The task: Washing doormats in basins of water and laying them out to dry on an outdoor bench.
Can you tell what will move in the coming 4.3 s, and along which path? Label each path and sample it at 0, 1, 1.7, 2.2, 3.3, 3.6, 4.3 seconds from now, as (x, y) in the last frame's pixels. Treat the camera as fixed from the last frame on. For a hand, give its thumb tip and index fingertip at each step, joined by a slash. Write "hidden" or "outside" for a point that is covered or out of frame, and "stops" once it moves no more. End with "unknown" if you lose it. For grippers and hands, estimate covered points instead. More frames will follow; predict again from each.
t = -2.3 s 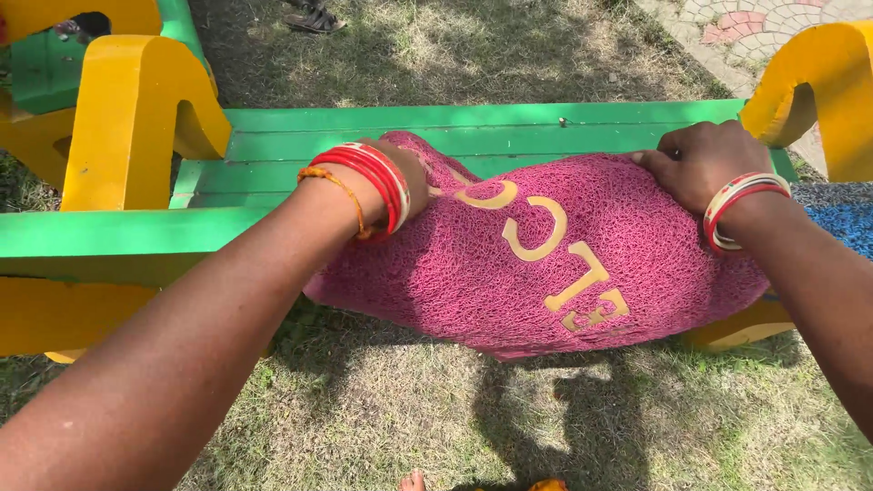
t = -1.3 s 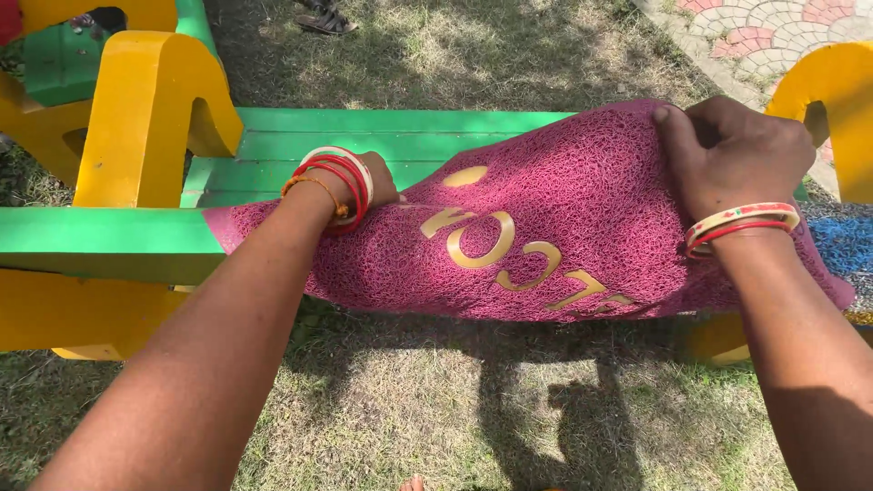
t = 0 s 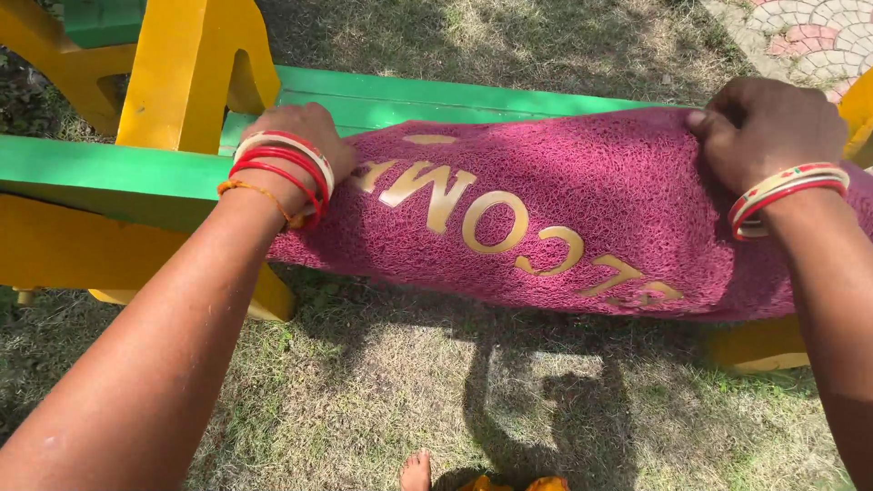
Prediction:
pink WELCOME doormat: (539, 218) (541, 243) (529, 238) (534, 227) (537, 236) (547, 238) (550, 234)
left hand: (341, 148)/(317, 144) (332, 139)/(307, 137) (285, 137)/(277, 142) (277, 143)/(279, 139) (309, 146)/(274, 145) (311, 146)/(277, 154) (317, 140)/(293, 165)
right hand: (691, 115)/(718, 117) (771, 182)/(786, 205) (753, 189)/(754, 185) (755, 165)/(790, 145) (763, 192)/(789, 190) (782, 162)/(811, 168) (766, 194)/(767, 197)

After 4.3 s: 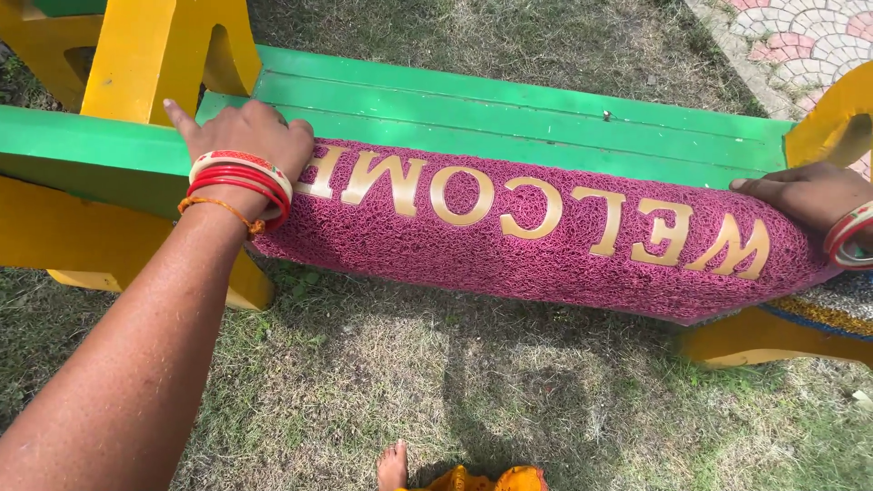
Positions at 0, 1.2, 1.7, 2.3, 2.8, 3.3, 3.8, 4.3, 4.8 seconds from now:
pink WELCOME doormat: (532, 228) (522, 232) (509, 231) (518, 228) (539, 227) (524, 228) (526, 224) stops
left hand: (294, 123)/(270, 149) (321, 131)/(294, 157) (312, 130)/(290, 154) (460, 161)/(440, 167) (535, 174)/(496, 161) (619, 195)/(586, 189) (624, 183)/(582, 186) (623, 181)/(583, 183) (621, 172)/(580, 184)
right hand: (743, 194)/(744, 198) (777, 184)/(741, 202) (689, 180)/(682, 198) (596, 179)/(596, 179) (687, 182)/(685, 195) (764, 193)/(752, 195) (750, 180)/(775, 187) (717, 198)/(707, 211) (710, 150)/(726, 146)

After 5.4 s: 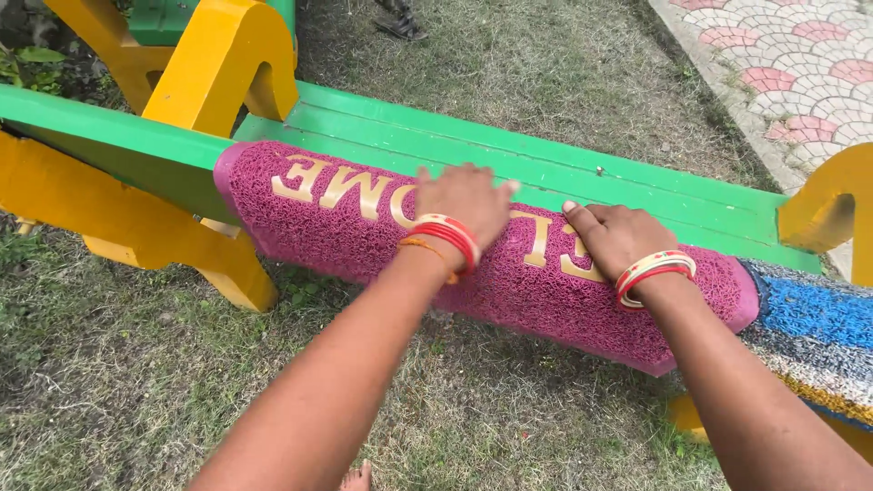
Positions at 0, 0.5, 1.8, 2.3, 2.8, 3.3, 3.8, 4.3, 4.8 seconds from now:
pink WELCOME doormat: (484, 256) (483, 250) (477, 245) (481, 246) (479, 252) (466, 246) (473, 241) stops
left hand: (502, 185)/(476, 187) (314, 142)/(297, 142) (361, 146)/(354, 144) (399, 168)/(390, 175) (568, 209)/(532, 223) (697, 279)/(663, 240) (701, 281)/(666, 242) (704, 281)/(668, 244) (763, 277)/(725, 256)
right hand: (570, 206)/(580, 226) (583, 212)/(592, 224) (397, 167)/(426, 187) (612, 217)/(630, 235) (767, 264)/(784, 270) (773, 275)/(801, 280) (781, 264)/(812, 278) (766, 251)/(788, 268) (794, 270)/(796, 286)

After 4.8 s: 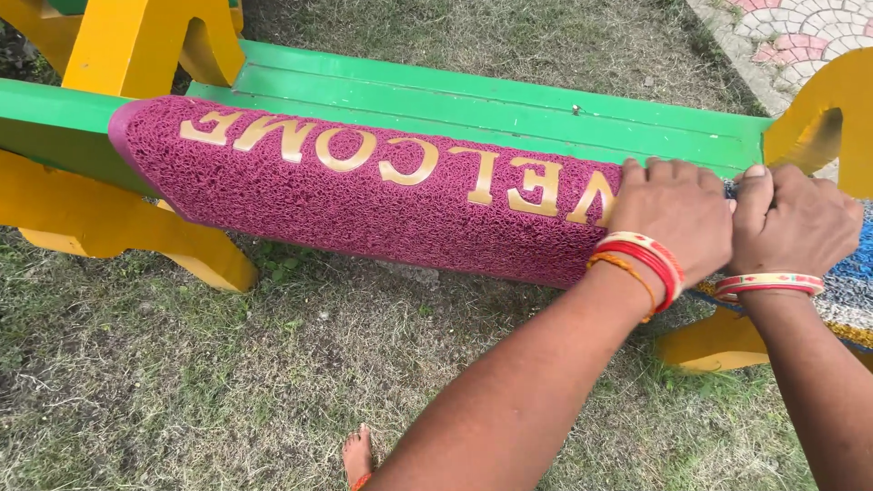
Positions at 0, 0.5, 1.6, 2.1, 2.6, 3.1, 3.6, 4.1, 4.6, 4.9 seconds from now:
left hand: (720, 202)/(682, 183) (750, 197)/(722, 191) (807, 188)/(743, 199) (784, 192)/(746, 206) (801, 197)/(758, 197) (798, 193)/(743, 206) (792, 192)/(746, 196) (719, 177)/(676, 176) (722, 182)/(689, 180) (719, 240)/(702, 173)
right hand: (759, 193)/(762, 211) (779, 178)/(771, 206) (798, 194)/(813, 203) (834, 191)/(817, 205) (844, 209)/(816, 203) outside (856, 199)/(852, 188) (748, 196)/(759, 190) (747, 184)/(753, 184) (738, 223)/(765, 173)

